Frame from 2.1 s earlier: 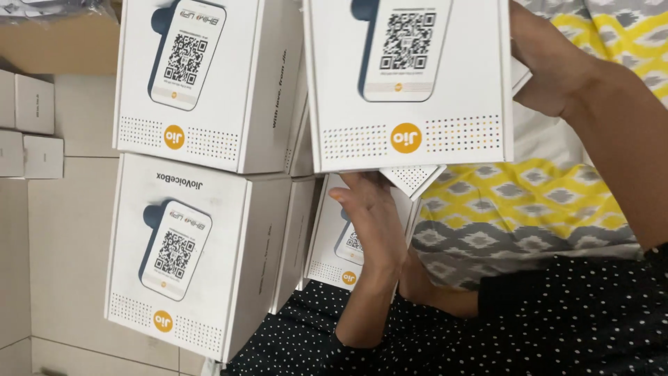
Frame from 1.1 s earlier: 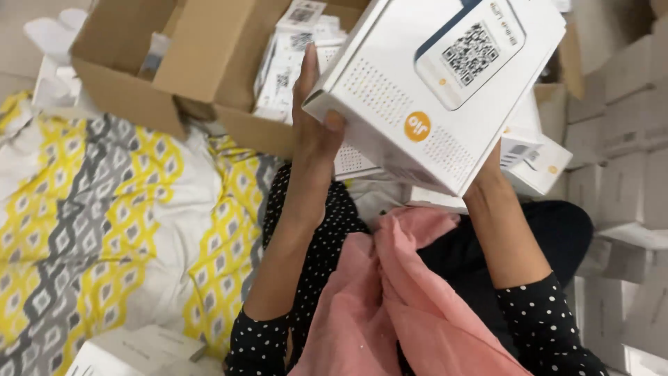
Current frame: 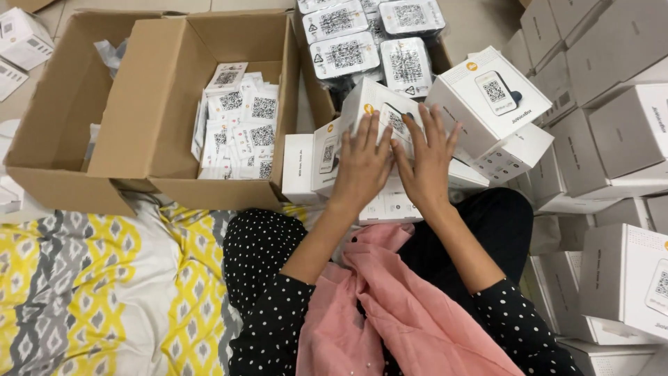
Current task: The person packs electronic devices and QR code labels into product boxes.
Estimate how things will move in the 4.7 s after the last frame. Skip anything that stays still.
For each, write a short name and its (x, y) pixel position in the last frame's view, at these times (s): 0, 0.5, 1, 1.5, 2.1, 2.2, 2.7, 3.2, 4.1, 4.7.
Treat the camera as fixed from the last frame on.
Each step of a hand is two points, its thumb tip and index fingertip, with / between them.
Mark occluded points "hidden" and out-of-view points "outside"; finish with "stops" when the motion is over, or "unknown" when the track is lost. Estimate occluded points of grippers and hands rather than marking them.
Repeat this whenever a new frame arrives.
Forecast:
white JioVoiceBox product box: (378, 120) (386, 144) (382, 141) (360, 134) (366, 138) (359, 135) (342, 126) (340, 140) (363, 148) (363, 153)
left hand: (393, 156)/(388, 126) (345, 189)/(325, 159) (347, 152)/(334, 136) (314, 147)/(316, 136) (390, 174)/(310, 134) (388, 170)/(308, 135) (375, 163)/(294, 136) (307, 141)/(347, 141) (323, 156)/(328, 149) (333, 176)/(324, 150)
right hand: (397, 142)/(407, 117) (374, 143)/(391, 111) (404, 170)/(406, 131) (366, 184)/(397, 131) (412, 122)/(398, 108) (389, 147)/(395, 99) (366, 175)/(385, 110) (361, 183)/(368, 113) (394, 63)/(398, 54) unknown

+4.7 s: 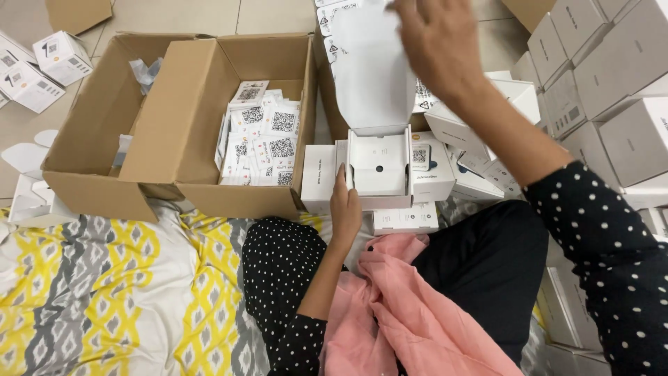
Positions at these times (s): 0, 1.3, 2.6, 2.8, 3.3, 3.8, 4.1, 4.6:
white JioVoiceBox product box: (379, 167) (361, 155) (381, 150) (377, 152) (381, 150) (376, 150) (378, 139) (378, 139)
plastic-wrapped QR speaker device: (423, 96) (423, 96) (382, 119) (371, 123) (369, 124) (369, 128) (378, 128) (378, 128)
left hand: (350, 188)/(341, 164) (370, 168)/(343, 111) (360, 158)/(326, 124) (363, 152)/(331, 124) (360, 148)/(336, 123) (352, 153)/(344, 136) (281, 160)/(279, 149) (282, 161)/(282, 148)

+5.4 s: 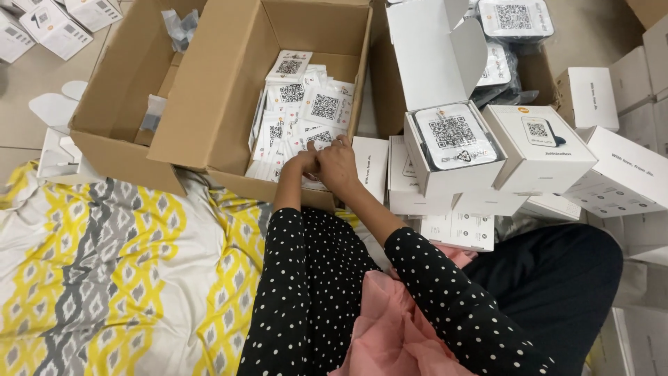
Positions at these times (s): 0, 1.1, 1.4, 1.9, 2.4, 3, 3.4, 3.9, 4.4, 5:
white JioVoiceBox product box: (455, 155) (455, 155) (455, 155) (455, 155) (455, 155) (446, 172) (448, 196) (456, 203) (463, 213) (449, 210)
plastic-wrapped QR speaker device: (453, 135) (453, 135) (453, 135) (453, 135) (453, 135) (453, 135) (445, 189) (454, 197) (463, 208) (447, 204)
QR code label card: hidden (312, 107) (307, 68) (447, 85) (423, 107) (440, 111) (429, 140) (437, 141) (442, 134) (429, 141)
left hand: (320, 170)/(310, 141) (290, 114)/(290, 114) (283, 99)/(273, 95) (417, 104)/(413, 104) (394, 123)/(393, 122) (403, 128)/(398, 124) (397, 143)/(403, 142) (398, 148)/(407, 154) (404, 151)/(411, 153) (387, 150)/(396, 151)
right hand: (324, 164)/(324, 164) (320, 161)/(320, 156) (326, 101)/(329, 87) (473, 82)/(476, 76) (452, 111)/(458, 114) (469, 118)/(467, 114) (461, 142)/(465, 138) (467, 146)/(472, 144) (466, 153)/(477, 147) (450, 150)/(456, 147)

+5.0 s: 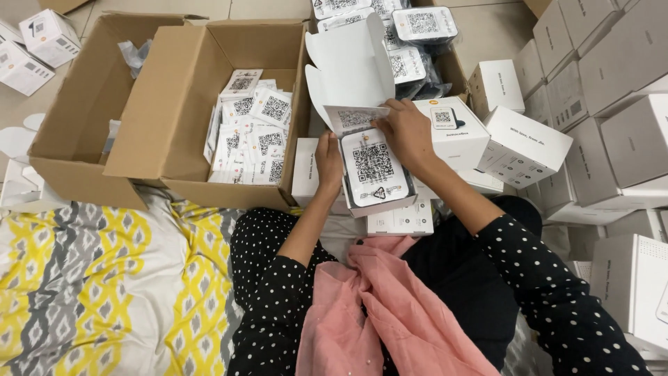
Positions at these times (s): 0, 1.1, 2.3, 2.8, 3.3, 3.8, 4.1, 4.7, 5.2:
white JioVoiceBox product box: (375, 170) (299, 183) (301, 178) stops
plastic-wrapped QR speaker device: (374, 166) (298, 181) (300, 177) (303, 178) stops
QR code label card: (357, 117) (304, 138) (307, 132) (308, 134) (313, 138) (316, 134) (321, 137) (313, 140) (310, 139)
left hand: (330, 134)/(340, 135) (287, 140)/(285, 135) (286, 138)/(284, 134) (286, 143)/(288, 138) (293, 139)/(294, 139) (298, 141)/(297, 139) (298, 142)/(296, 137) (296, 143)/(293, 140) (294, 137)/(288, 138)
right hand: (376, 122)/(381, 120) (329, 143)/(328, 140) (325, 143)/(332, 141) (324, 145)/(334, 146) (333, 143)/(334, 140) (335, 139)/(342, 142) (339, 144)/(341, 143) (331, 143)/(334, 142) (329, 138)/(333, 138)

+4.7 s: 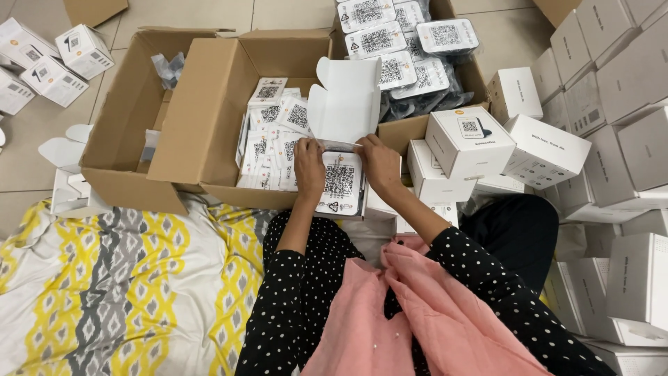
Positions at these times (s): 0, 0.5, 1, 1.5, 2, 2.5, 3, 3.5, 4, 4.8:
white JioVoiceBox product box: (338, 182) (338, 182) (337, 183) (337, 185) (336, 185) (336, 191) (344, 198) (348, 195) (345, 166) (351, 176)
plastic-wrapped QR speaker device: (339, 182) (338, 181) (337, 186) (338, 189) (337, 204) hidden hidden hidden hidden hidden
left hand: (321, 148)/(319, 145) (320, 143)/(313, 144) (277, 117)/(302, 117) (295, 133)/(324, 131) (315, 146)/(326, 153) (320, 157)/(324, 148) (326, 164)/(326, 149) (321, 159)/(323, 142) (308, 123)/(310, 121) (327, 152)/(333, 139)
right hand: (357, 149)/(360, 148) (355, 144)/(359, 143) (388, 121)/(368, 133) (369, 144)/(357, 146) (369, 148)/(359, 148) (358, 158)/(360, 146) (360, 164)/(369, 149) (373, 179)/(372, 166) (377, 110)/(367, 103) (371, 148)/(353, 134)

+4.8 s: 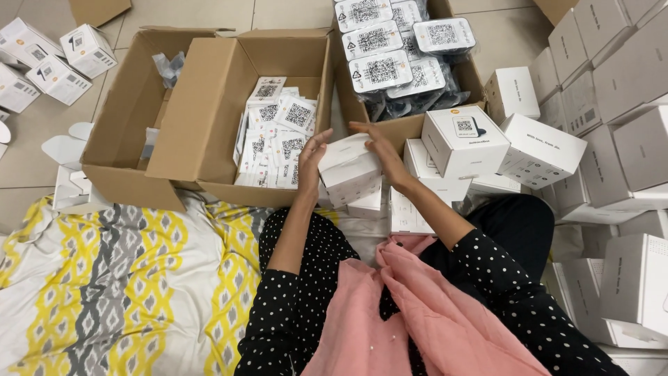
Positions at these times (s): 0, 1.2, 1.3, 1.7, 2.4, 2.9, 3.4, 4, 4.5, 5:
white JioVoiceBox product box: (350, 169) (350, 164) (350, 162) (352, 164) (376, 156) outside outside outside outside outside
left hand: (326, 146)/(332, 132) (323, 160)/(330, 145) (324, 159)/(329, 145) (324, 151)/(330, 143) (359, 136)/(349, 127) (610, 12)/(606, 26) outside outside outside (401, 89)/(389, 89)
right hand: (368, 141)/(351, 127) (339, 171)/(333, 146) (338, 172)/(333, 145) (346, 194)/(332, 146) (393, 179)/(369, 129) (598, 98)/(666, 47) outside outside outside (451, 116)/(461, 97)

